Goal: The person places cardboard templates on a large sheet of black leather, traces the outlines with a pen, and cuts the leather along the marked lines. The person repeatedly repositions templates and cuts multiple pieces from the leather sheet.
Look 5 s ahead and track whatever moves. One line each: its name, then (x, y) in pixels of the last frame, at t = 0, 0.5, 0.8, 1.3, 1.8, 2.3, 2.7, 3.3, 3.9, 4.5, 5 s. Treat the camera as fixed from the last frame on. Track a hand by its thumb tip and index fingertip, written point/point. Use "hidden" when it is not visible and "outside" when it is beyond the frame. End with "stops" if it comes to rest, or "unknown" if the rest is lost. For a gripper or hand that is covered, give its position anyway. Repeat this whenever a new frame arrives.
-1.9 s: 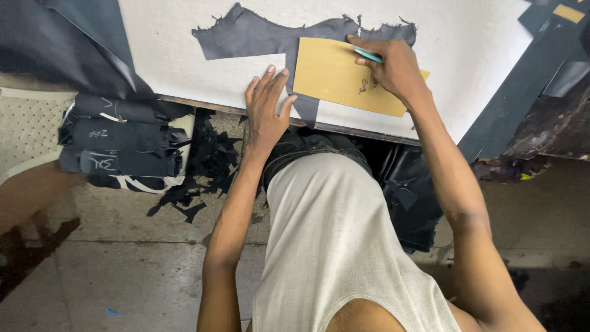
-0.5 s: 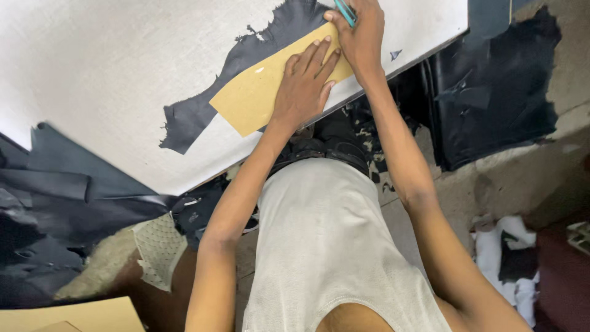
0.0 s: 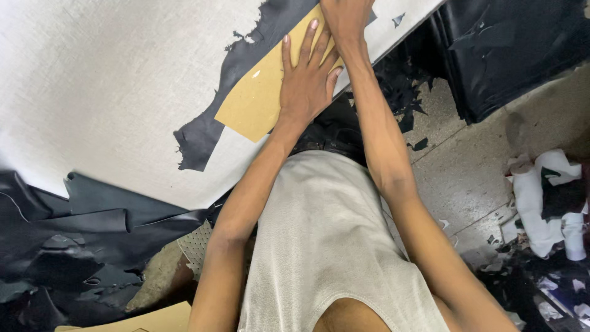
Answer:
tapered cardboard template: (275, 78) (270, 82) (267, 93) (267, 98) (287, 83) (279, 88) (276, 88) (273, 78) (285, 80) (289, 75) (307, 81)
teal utility knife: outside outside (348, 34) (354, 70) (375, 56) (368, 56) (282, 74) (260, 52) (344, 7) (379, 75) (348, 131)
left hand: (339, 69)/(338, 40) (332, 74)/(334, 39) (259, 149)/(243, 138) (252, 159)/(242, 154) (258, 148)/(248, 142) (257, 156)/(254, 150) (300, 121)/(254, 107) (298, 108)/(258, 87) (298, 106)/(273, 80) (300, 99)/(280, 73) (277, 81)/(271, 58)

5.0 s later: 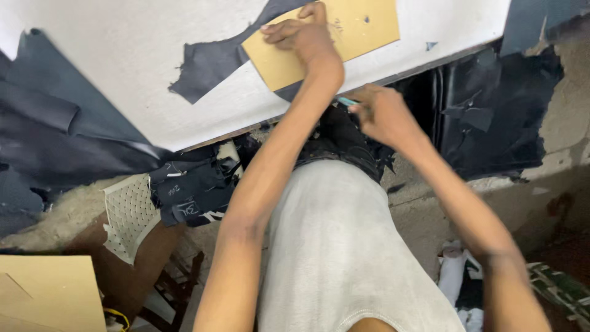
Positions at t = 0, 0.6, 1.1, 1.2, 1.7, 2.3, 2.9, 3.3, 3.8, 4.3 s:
tapered cardboard template: (323, 39) outside (302, 19) (304, 20) (302, 28) (329, 34) (26, 310) hidden hidden hidden
teal utility knife: (347, 101) hidden hidden hidden (343, 57) (445, 15) (359, 42) (333, 81) (453, 69) outside
long ragged black leather scrap: (235, 48) (235, 48) (235, 48) (235, 48) (235, 48) (235, 48) (235, 48) (235, 48) (248, 22) (211, 150)
small black leather offcut: hidden hidden hidden hidden (271, 88) (271, 88) (343, 77) (324, 99) hidden hidden
left hand: (292, 28)/outside (301, 15)/outside (293, 10)/outside (292, 12)/outside (271, 25)/outside (307, 59)/(276, 40) (78, 299)/(73, 297) (162, 105)/(151, 97) (209, 45)/(202, 43) (277, 184)/(274, 178)
right hand: (365, 109)/(352, 97) (223, 18)/(215, 3) (287, 79)/(260, 58) (280, 84)/(252, 62) (298, 87)/(285, 76) (448, 22)/(441, 10) (354, 73)/(371, 59) (335, 92)/(339, 83) (441, 82)/(455, 75) outside

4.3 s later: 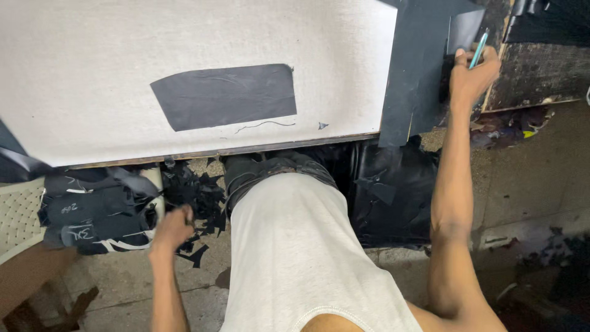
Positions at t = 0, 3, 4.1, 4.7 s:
tapered cardboard template: hidden hidden (258, 130) (178, 118)
teal utility knife: (478, 50) (327, 98) (328, 105) (273, 137)
tapered black leather panel: (226, 96) (259, 116) (260, 100) (260, 100)
small grey leather piece: (465, 30) hidden hidden (491, 132)
left hand: (186, 226)/(185, 220) outside (227, 133)/(220, 114) (220, 165)/(215, 151)
right hand: (460, 50)/(470, 47) (307, 106)/(325, 112) (312, 129)/(319, 119) (257, 146)/(260, 129)

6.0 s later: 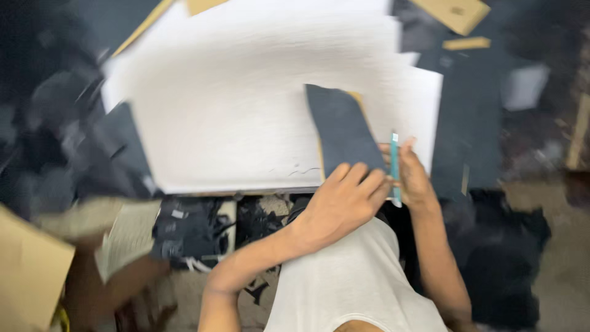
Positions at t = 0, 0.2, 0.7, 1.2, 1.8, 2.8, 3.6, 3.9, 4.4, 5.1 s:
tapered cardboard template: (355, 106) (417, 112) (563, 56) (550, 61) (550, 61) (550, 61) hidden hidden hidden hidden
teal utility knife: (395, 166) (427, 167) (570, 99) (495, 53) (522, 13) (477, 98) (434, 90) stops
tapered black leather panel: (343, 134) (389, 138) (530, 83) (508, 93) stops
curled black leather strip: hidden (425, 29) (425, 29) (425, 29) (482, 33) (452, 99) hidden hidden (451, 115) (451, 115)
large black leather hide: hidden hidden hidden hidden hidden hidden (91, 254) (95, 258) (237, 121) (253, 123)
left hand: (370, 194)/(382, 179) (417, 206)/(441, 190) (310, 149)/(301, 131) (254, 163)/(234, 149) (258, 162)/(241, 149) (305, 159)/(286, 141) (146, 246)/(136, 241) (119, 223)/(96, 224) (310, 162)/(307, 136) (210, 186)/(200, 187)
right hand: (406, 143)/(381, 147) (410, 160)/(411, 147) (540, 103)/(553, 84) (498, 60)/(503, 44) (513, 35)/(526, 29) (465, 94)/(458, 87) (375, 87)/(382, 73) (260, 185)/(254, 177) (352, 148)/(349, 140) (354, 135)/(367, 128)

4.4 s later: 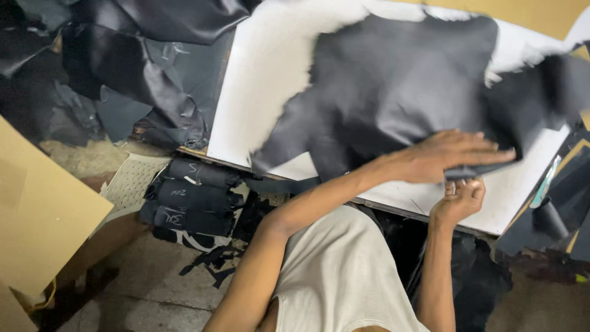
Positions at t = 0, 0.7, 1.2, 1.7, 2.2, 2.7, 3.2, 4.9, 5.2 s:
large black leather hide: (406, 97) (403, 109) (399, 115) (400, 122) (393, 113) (384, 103) stops
left hand: (458, 170)/(503, 148) (321, 139)/(310, 134) (323, 152)/(320, 158) (324, 160)/(322, 163) (365, 145)/(367, 127) (401, 147)/(414, 127) (405, 58)/(419, 41) unknown
right hand: (476, 178)/(473, 170) (464, 168)/(478, 169) (450, 165)/(463, 167) (390, 124)/(424, 108) (357, 127)/(365, 101) (434, 152)/(457, 137) (443, 154)/(464, 140) (432, 152)/(449, 139) (433, 150)/(449, 136)

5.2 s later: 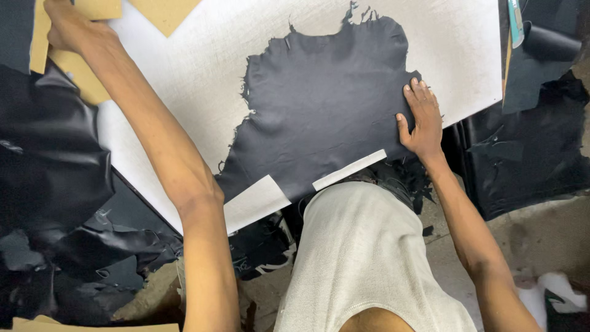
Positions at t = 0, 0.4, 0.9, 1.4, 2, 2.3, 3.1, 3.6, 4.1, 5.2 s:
notched cardboard template: (97, 9) outside (372, 78) (443, 65) (444, 129) (436, 113) (299, 108) (301, 104) (303, 109) (282, 105)
notched dark leather panel: hidden (93, 2) (287, 67) (220, 122) (136, 151) (132, 148) stops
left hand: outside (115, 28)/(119, 27) (303, 122)/(304, 143) (191, 155)/(162, 142) (132, 146)/(105, 145) (230, 157)/(220, 141) (287, 175)/(272, 151) (288, 176)/(275, 152) (289, 173)/(277, 151) (284, 158)/(273, 133)
right hand: (399, 115)/(406, 90) (399, 112)/(406, 86) (439, 82)/(431, 67) (511, 60)/(504, 66) (490, 126)/(469, 111) (442, 141)/(441, 124) (330, 121)/(341, 96) (337, 155)/(339, 138) (341, 152)/(338, 140) (330, 174)/(330, 169)

